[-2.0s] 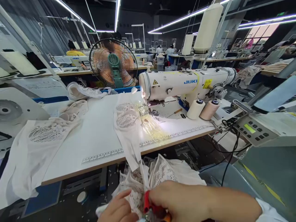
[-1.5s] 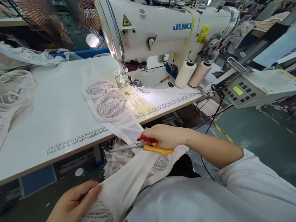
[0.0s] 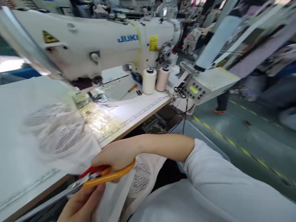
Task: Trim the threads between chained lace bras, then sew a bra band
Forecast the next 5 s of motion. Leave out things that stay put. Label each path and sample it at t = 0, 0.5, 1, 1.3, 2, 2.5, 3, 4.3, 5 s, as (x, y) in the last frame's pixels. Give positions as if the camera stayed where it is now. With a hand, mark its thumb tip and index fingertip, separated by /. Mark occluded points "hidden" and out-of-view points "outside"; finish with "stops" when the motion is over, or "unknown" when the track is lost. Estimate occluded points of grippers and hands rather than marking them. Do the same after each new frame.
red and yellow handled scissors: (86, 181) (132, 177) (123, 192) (122, 193) (121, 186) (125, 183) (143, 155) (149, 168) (135, 160)
pale lace bra: (123, 191) (109, 206) outside outside outside (120, 210) (123, 202) (116, 218) (120, 212)
right hand: (107, 179)/(106, 173) (137, 200)/(139, 184) (125, 220)/(137, 199) (126, 217)/(137, 198) (118, 211)/(131, 194) (123, 193)/(122, 183) (142, 162)/(140, 159) (143, 183)/(145, 177) (122, 174)/(124, 163)

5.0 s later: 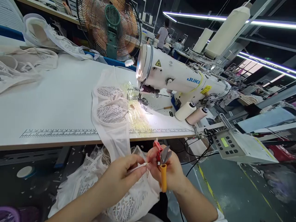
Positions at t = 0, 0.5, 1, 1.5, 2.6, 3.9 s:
red and yellow handled scissors: (162, 163) (151, 166) (150, 171) (150, 172) (150, 174) (145, 185)
pale lace bra: (134, 197) (130, 192) (128, 191) (128, 193) (127, 195) (112, 207)
left hand: (147, 166)/(146, 172) (142, 159)/(127, 172) (140, 157)/(126, 166) (140, 158)/(124, 167) (138, 161)/(124, 171) (120, 167)/(124, 165)
right hand: (147, 167)/(152, 159) (157, 182)/(150, 176) (149, 193)/(152, 182) (145, 187)/(156, 183) (147, 196)/(156, 181) (138, 193)/(149, 188)

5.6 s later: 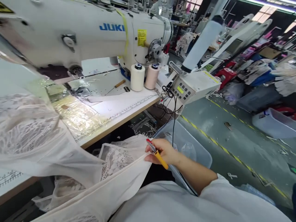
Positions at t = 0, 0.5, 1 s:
red and yellow handled scissors: (156, 153) (156, 161) (154, 162)
pale lace bra: (102, 197) (107, 206) outside
right hand: (144, 162)/(150, 155) (147, 170)/(158, 161) (145, 169)/(147, 170)

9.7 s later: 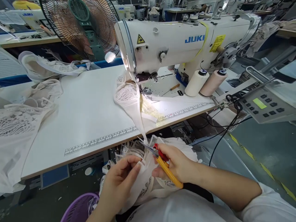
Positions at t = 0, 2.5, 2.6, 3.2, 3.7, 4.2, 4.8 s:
red and yellow handled scissors: (159, 158) (167, 173) (168, 174) (182, 155) (175, 155) (167, 151) (166, 154)
pale lace bra: (143, 179) (138, 187) (137, 185) (163, 183) (158, 186) (152, 180) (147, 180)
right hand: (150, 177)/(158, 163) (173, 178)/(173, 173) (172, 181)/(174, 176) (168, 164)/(171, 157) (159, 162)/(163, 155) (167, 169)/(168, 159) (166, 171)/(176, 160)

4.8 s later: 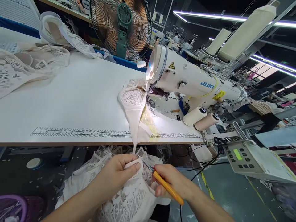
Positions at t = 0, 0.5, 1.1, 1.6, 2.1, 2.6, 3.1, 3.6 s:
red and yellow handled scissors: (155, 174) (156, 172) (159, 162) (154, 163) (152, 176) (152, 177) (159, 165) (147, 189)
pale lace bra: (129, 199) (132, 199) (133, 202) (127, 203) (128, 199) (129, 199) (128, 200) (118, 192)
left hand: (143, 164)/(141, 173) (143, 163)/(136, 176) (145, 168)/(141, 180) (140, 165)/(129, 179) (141, 163)/(131, 175) (141, 163)/(130, 173) (136, 161)/(129, 172) (113, 160)/(110, 158)
right hand: (152, 194)/(162, 184) (155, 199)/(163, 179) (146, 167)/(150, 163) (145, 183)/(149, 171) (150, 199)/(155, 188) (146, 196)/(156, 187) (148, 181)/(156, 175) (148, 197)/(152, 190)

